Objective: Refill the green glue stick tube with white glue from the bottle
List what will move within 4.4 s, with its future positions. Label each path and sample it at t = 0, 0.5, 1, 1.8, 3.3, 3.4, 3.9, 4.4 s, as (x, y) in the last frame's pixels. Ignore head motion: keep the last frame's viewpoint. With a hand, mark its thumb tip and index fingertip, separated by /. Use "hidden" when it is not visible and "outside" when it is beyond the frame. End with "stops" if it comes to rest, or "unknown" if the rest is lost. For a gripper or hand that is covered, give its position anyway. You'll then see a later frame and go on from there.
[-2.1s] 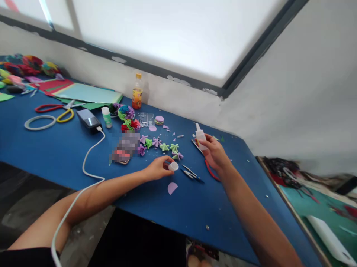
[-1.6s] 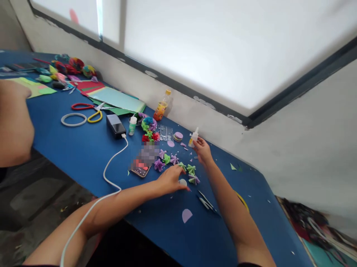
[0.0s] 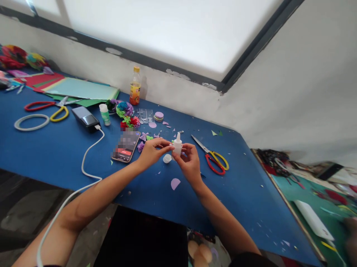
white glue bottle: (177, 147) (176, 148) (176, 151) (173, 153) (176, 151) (176, 151) (176, 148) (176, 148)
left hand: (175, 146)/(171, 146) (172, 144)/(170, 145) (174, 147)/(170, 147) (170, 142)/(166, 140) (165, 136)/(166, 135) (165, 136)/(166, 136) (167, 138)/(167, 138) (166, 140)/(167, 142)
right hand: (172, 153)/(180, 146) (172, 154)/(179, 147) (172, 155)/(176, 145) (169, 157)/(174, 145) (173, 156)/(174, 145) (174, 155)/(174, 144) (178, 155)/(175, 143) (180, 155)/(174, 145)

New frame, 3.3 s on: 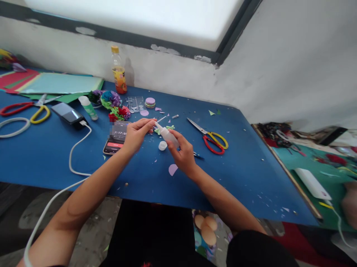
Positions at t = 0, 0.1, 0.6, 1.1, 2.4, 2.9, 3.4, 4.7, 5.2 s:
white glue bottle: (168, 136) (168, 136) (168, 133) (168, 133) (137, 89) (125, 86) (123, 91) stops
left hand: (155, 121)/(156, 121) (155, 122)/(157, 121) (157, 123)/(158, 123) (157, 126)/(159, 128) (180, 165)/(178, 154) (173, 155)/(173, 150) (179, 165)/(181, 162) unknown
right hand: (167, 141)/(166, 130) (168, 141)/(166, 129) (172, 140)/(167, 127) (175, 140)/(166, 130) (135, 95)/(138, 91) (123, 92)/(126, 88) (129, 92)/(132, 93) (174, 152)/(176, 153) (147, 156)/(149, 158)

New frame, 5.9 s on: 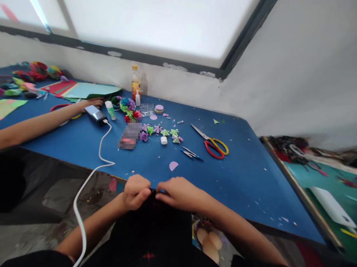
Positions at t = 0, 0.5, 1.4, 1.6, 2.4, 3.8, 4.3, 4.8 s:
white glue stick cap: (164, 140) (165, 140) (174, 136) (176, 134) (169, 139) hidden hidden hidden
green glue stick tube: (111, 111) (111, 109) (144, 110) (155, 130) (159, 140) (175, 158) hidden hidden
left hand: (149, 189)/(144, 197) (113, 109)/(102, 109) (144, 111)/(145, 109) (156, 130)/(159, 125) (163, 139)/(164, 137) (173, 146)/(173, 150) unknown
right hand: (158, 193)/(160, 191) (163, 142)/(168, 138) (174, 142)/(177, 134) (178, 137)/(178, 131) (170, 143)/(169, 134) unknown

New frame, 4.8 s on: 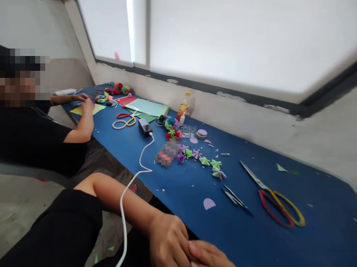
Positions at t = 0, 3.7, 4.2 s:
right hand: (208, 258)/(177, 239) (230, 216)/(225, 214) (222, 209)/(216, 207)

